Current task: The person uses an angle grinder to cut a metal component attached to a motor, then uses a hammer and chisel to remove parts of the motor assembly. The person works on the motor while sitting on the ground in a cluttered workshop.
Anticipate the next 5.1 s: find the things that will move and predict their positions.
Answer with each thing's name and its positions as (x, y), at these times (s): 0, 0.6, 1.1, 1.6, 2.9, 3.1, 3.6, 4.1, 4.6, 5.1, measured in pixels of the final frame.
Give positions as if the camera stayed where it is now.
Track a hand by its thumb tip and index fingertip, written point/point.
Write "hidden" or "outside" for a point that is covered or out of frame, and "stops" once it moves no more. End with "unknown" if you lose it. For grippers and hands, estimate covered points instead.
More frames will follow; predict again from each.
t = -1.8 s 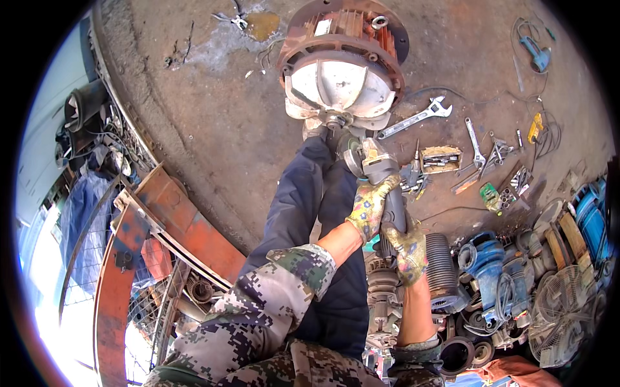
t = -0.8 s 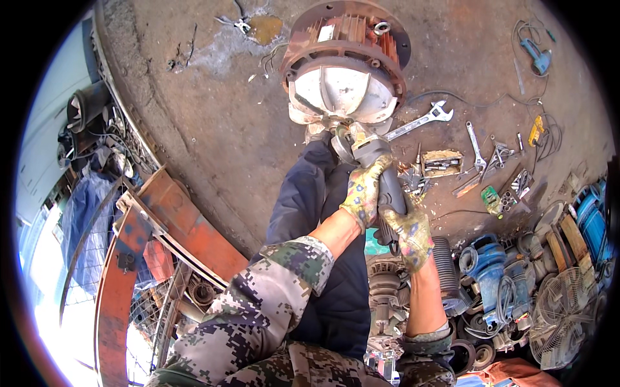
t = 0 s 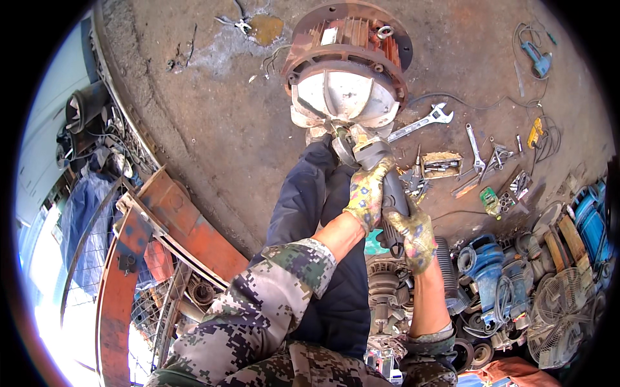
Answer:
left hand: (390, 160)/(392, 166) (392, 160)/(391, 167) (396, 167)/(397, 171) (391, 164)/(395, 169) (394, 171)/(393, 173) (392, 165)/(392, 169) (393, 164)/(394, 169) (392, 164)/(394, 170) (392, 165)/(393, 171) (397, 170)/(397, 173)

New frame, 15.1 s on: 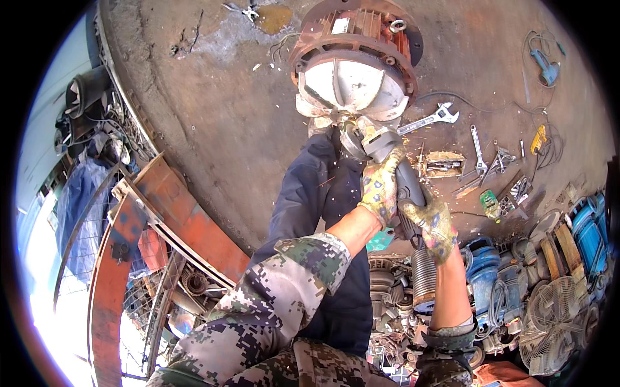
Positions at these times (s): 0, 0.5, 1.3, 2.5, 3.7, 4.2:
left hand: (398, 148)/(400, 157) (399, 152)/(402, 161) (400, 157)/(401, 163) (399, 160)/(401, 164) (400, 163)/(402, 168) (400, 164)/(402, 170)
right hand: (399, 202)/(404, 186) (397, 206)/(402, 186) (396, 209)/(404, 190) (395, 210)/(403, 191) (392, 214)/(402, 193) (391, 215)/(403, 191)

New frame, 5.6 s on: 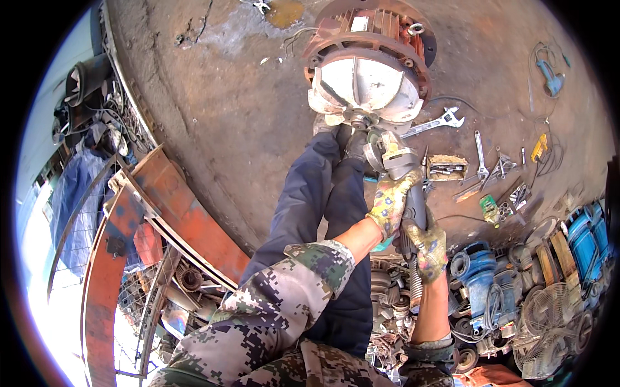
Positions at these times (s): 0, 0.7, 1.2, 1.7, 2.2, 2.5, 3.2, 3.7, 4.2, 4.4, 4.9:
gray angle grinder: (406, 181) (407, 171) (407, 172) (405, 172) (404, 171) stops
left hand: (418, 174)/(417, 175) (413, 164)/(415, 169) (413, 164)/(415, 168) (411, 164)/(410, 167) stops
right hand: (406, 222)/(410, 205) (405, 214)/(414, 197) (405, 214)/(415, 197) (401, 214)/(409, 196) (401, 215)/(408, 195) (400, 213)/(408, 195) (398, 211)/(407, 193) stops

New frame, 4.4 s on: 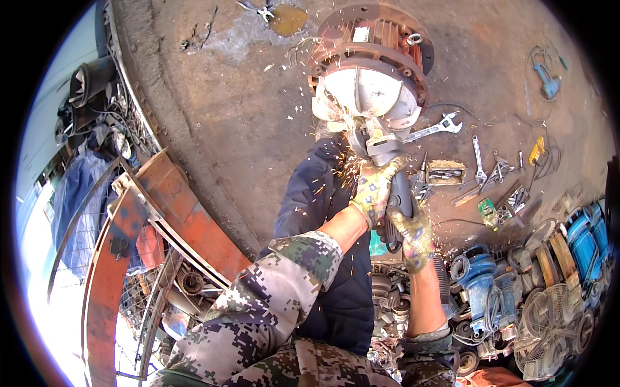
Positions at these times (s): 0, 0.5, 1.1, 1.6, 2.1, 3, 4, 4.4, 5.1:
left hand: (402, 161)/(400, 166) (403, 163)/(402, 167) (402, 162)/(401, 168) (402, 160)/(398, 165) (401, 159)/(399, 165) (399, 168)/(400, 171) (400, 161)/(397, 162) (399, 159)/(395, 161) (408, 175)/(402, 171)
right hand: (389, 210)/(397, 192) (387, 211)/(397, 194) (387, 211)/(397, 191) (387, 208)/(396, 191) (386, 207)/(395, 190) (385, 214)/(394, 196) (393, 207)/(399, 188) (395, 207)/(400, 186) (397, 220)/(402, 201)

